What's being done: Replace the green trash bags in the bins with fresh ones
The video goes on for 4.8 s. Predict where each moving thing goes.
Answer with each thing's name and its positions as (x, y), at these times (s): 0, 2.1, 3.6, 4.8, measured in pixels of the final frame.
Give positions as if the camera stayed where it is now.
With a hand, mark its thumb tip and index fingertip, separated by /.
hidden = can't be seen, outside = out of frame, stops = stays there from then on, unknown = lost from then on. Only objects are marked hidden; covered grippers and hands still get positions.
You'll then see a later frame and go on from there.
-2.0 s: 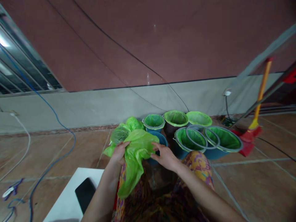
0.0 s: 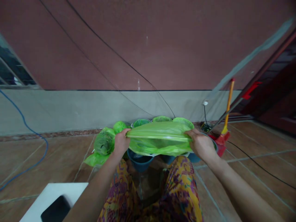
green plastic trash bag: (160, 138) (157, 137) (183, 180) (167, 186)
left hand: (128, 138)/(133, 131) (125, 135)/(125, 135) (141, 165)/(144, 165) (144, 171)/(145, 171)
right hand: (193, 142)/(183, 135) (199, 156)/(198, 150) (133, 202)/(133, 192) (190, 171)/(191, 163)

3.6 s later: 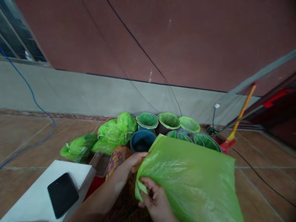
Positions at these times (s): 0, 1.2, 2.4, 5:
green plastic trash bag: (190, 179) (168, 181) (184, 141) (140, 139)
left hand: (147, 157)/(149, 158) (146, 163)/(147, 163) (143, 133)/(146, 130) (134, 134)/(131, 128)
right hand: (137, 191)/(136, 182) (194, 171)/(195, 163) (226, 177)/(216, 168) unknown

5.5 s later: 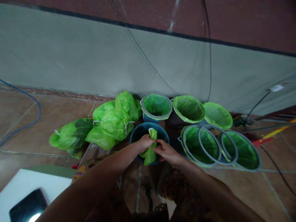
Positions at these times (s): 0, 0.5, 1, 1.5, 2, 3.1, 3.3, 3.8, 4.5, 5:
green plastic trash bag: (151, 149) (151, 145) (157, 149) (156, 148) (158, 150) (155, 144) (155, 145) (155, 151) (154, 153) (155, 149)
left hand: (157, 141)/(156, 141) (149, 144)/(148, 143) (152, 140)/(150, 134) (152, 142)/(152, 138) (145, 133)/(146, 134) (131, 139)/(132, 134) (125, 147)/(132, 140) (146, 136)/(139, 140) (145, 137)/(148, 134) (143, 130)/(143, 128)
right hand: (153, 149)/(152, 144) (156, 139)/(154, 144) (164, 145)/(165, 148) (162, 145)/(165, 149) (169, 151)/(168, 152) (178, 140)/(176, 140) (176, 142)/(176, 142) (165, 139)/(163, 137) (161, 139)/(160, 139) (169, 133)/(166, 133)

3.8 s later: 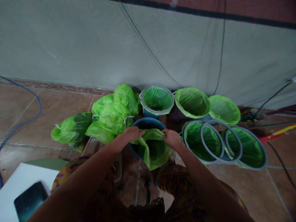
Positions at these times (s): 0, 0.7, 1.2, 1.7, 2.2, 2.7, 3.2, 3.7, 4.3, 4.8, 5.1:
left hand: (144, 132)/(137, 136) (143, 133)/(146, 130) (140, 126)/(141, 124) (145, 125)/(146, 124) (138, 122)/(139, 123) (136, 121)/(138, 121) (138, 121)/(138, 124) (149, 128)/(147, 130) (137, 121)/(135, 123) (144, 124)/(143, 126) (140, 122)/(139, 125)
right hand: (164, 136)/(162, 134) (159, 136)/(158, 136) (168, 129)/(165, 129) (158, 132)/(158, 122) (169, 125)/(166, 125) (165, 134)/(166, 122) (172, 130)/(170, 131) (157, 129)/(156, 131) (173, 130)/(171, 130) (157, 128)/(156, 127) (163, 125)/(163, 128)

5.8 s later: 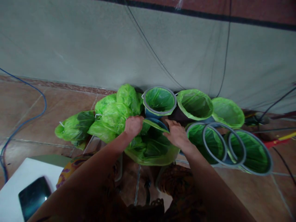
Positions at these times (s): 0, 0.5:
right hand: (165, 133)/(167, 121) (170, 129)/(168, 131)

